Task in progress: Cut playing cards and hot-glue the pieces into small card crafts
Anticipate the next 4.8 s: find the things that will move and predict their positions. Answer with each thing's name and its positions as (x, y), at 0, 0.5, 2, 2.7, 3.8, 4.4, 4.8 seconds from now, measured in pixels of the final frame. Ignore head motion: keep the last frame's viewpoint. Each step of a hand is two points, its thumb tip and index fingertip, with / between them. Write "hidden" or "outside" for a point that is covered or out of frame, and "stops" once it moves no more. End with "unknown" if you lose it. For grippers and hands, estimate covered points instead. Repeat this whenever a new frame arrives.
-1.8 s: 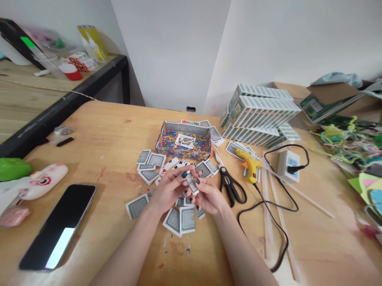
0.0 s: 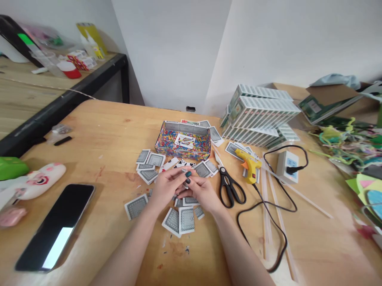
red-diamond playing card piece: (187, 178) (188, 181) (186, 179) (188, 183) (187, 179) (184, 179) (178, 183)
left hand: (190, 175)/(191, 166) (191, 176)/(193, 173) (189, 174)/(191, 170) (189, 175)/(193, 170) (191, 174)/(195, 171) (192, 175)/(189, 172) (178, 165)/(179, 174)
right hand: (187, 180)/(180, 186) (187, 182)/(180, 188) (186, 183)/(179, 190) (190, 184)/(181, 186) (187, 179)/(183, 188) (183, 181)/(179, 191) (178, 187)/(176, 197)

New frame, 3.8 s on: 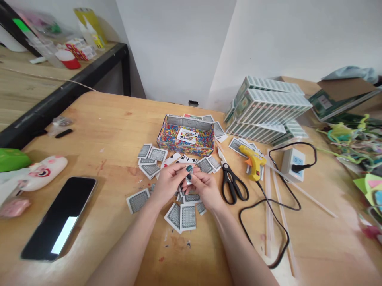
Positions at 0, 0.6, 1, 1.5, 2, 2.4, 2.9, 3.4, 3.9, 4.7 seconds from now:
red-diamond playing card piece: (189, 175) (186, 175) (180, 179) (189, 171) (191, 171) (193, 171) (195, 173) stops
left hand: (194, 171)/(197, 167) (194, 171)/(191, 168) (180, 160)/(181, 169) (189, 168)/(189, 162) (187, 171)/(191, 170) (187, 173)/(191, 172) (188, 172)/(191, 171) (189, 174)/(192, 174) (188, 177)/(193, 171) (186, 181)/(198, 174)
right hand: (189, 175)/(185, 184) (185, 177)/(181, 186) (179, 183)/(178, 193) (191, 174)/(187, 180) (198, 174)/(190, 170) (196, 175)/(190, 171) (199, 176)/(193, 172) (197, 171)/(199, 172) (202, 171)/(200, 172) (203, 170)/(201, 172)

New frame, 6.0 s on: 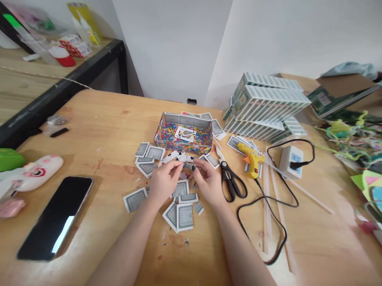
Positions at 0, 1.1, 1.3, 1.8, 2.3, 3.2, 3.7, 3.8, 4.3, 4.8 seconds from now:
left hand: (181, 167)/(183, 166) (185, 176)/(193, 168) (185, 177)/(193, 168) (186, 171)/(189, 168) (184, 171)/(190, 164) (177, 166)/(182, 155) (184, 164)/(185, 157) (183, 164)/(184, 156) (189, 169)/(190, 166) (183, 165)/(178, 176)
right hand: (195, 171)/(192, 164) (200, 168)/(197, 169) (201, 167)/(197, 168) (196, 169)/(192, 168) (197, 169)/(192, 165) (186, 176)/(183, 168) (190, 171)/(186, 169) (193, 169)/(186, 171) (196, 167)/(192, 171) (229, 183)/(232, 178)

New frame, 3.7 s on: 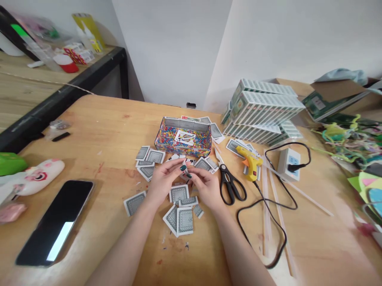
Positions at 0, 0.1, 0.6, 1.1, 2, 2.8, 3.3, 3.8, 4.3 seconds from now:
red-diamond playing card piece: (186, 168) (188, 170) (190, 169) (183, 171) (176, 162) (176, 163) (179, 167) stops
black-handled scissors: (227, 177) (227, 177) (227, 177) (225, 175) hidden (191, 201) stops
left hand: (185, 167)/(185, 160) (183, 167)/(184, 159) (189, 172)/(190, 169) (184, 168)/(179, 179) (176, 165)/(176, 177) (174, 168)/(172, 179) (177, 170)/(174, 182) stops
right hand: (190, 174)/(186, 172) (193, 172)/(187, 174) (195, 170)/(192, 174) (229, 186)/(231, 181) unknown

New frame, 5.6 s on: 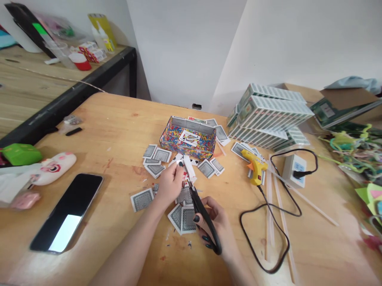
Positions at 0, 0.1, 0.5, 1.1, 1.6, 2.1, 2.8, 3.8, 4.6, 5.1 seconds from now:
red-diamond playing card piece: (185, 168) (185, 169) (186, 169) (186, 170) (187, 171) (185, 172) (179, 166) hidden (165, 176) (165, 176)
black-handled scissors: (198, 203) (199, 203) (199, 203) (198, 205) (198, 202) (202, 197) (214, 192) stops
gray-backed square card piece: (185, 195) (185, 195) (185, 195) (185, 195) (185, 195) (185, 195) (185, 195) (183, 180) (176, 170) (176, 170)
left hand: (181, 168)/(179, 178) (181, 168)/(179, 178) (182, 168)/(180, 178) (182, 168)/(180, 178) (184, 169)/(181, 180) (184, 169)/(180, 180) (182, 165)/(181, 167) (182, 172)/(181, 175) (199, 203)/(197, 197) (196, 193)/(197, 194)
right hand: (193, 218)/(200, 212) (193, 219)/(201, 212) (193, 217)/(201, 213) (190, 220)/(199, 215) (193, 215)/(201, 211) (199, 206)/(203, 210) (215, 198)/(213, 204) (217, 195)/(212, 202) (217, 195)/(214, 203) (217, 195)/(214, 205)

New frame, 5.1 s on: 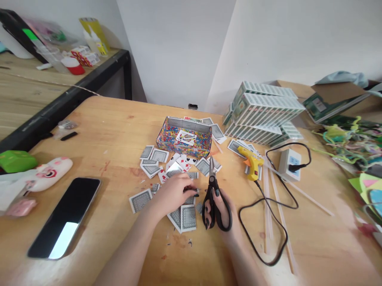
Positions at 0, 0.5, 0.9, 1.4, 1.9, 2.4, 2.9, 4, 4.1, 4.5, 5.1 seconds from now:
black-handled scissors: (213, 188) (213, 188) (215, 188) (207, 176) (206, 177) (212, 179) (210, 179) (198, 198) stops
creased red-diamond playing card piece: (192, 192) (193, 191) (196, 182) (198, 181) (199, 181) (200, 186) (198, 183) (171, 159) (170, 158) (167, 158) (181, 165)
left hand: (195, 191)/(195, 192) (195, 190)/(195, 193) (195, 180)/(194, 188) (199, 180)/(201, 185) (199, 178)/(202, 180) (197, 182)/(192, 187) (192, 179)/(185, 188) (169, 165)/(170, 173) (169, 164)/(170, 172) (168, 163)/(170, 169) (179, 169)/(178, 178)
right hand: (215, 192)/(212, 202) (214, 192)/(212, 201) (207, 195)/(211, 196) (201, 187)/(210, 177) (200, 188)/(209, 176) (203, 187)/(210, 179) (202, 186)/(210, 180) unknown

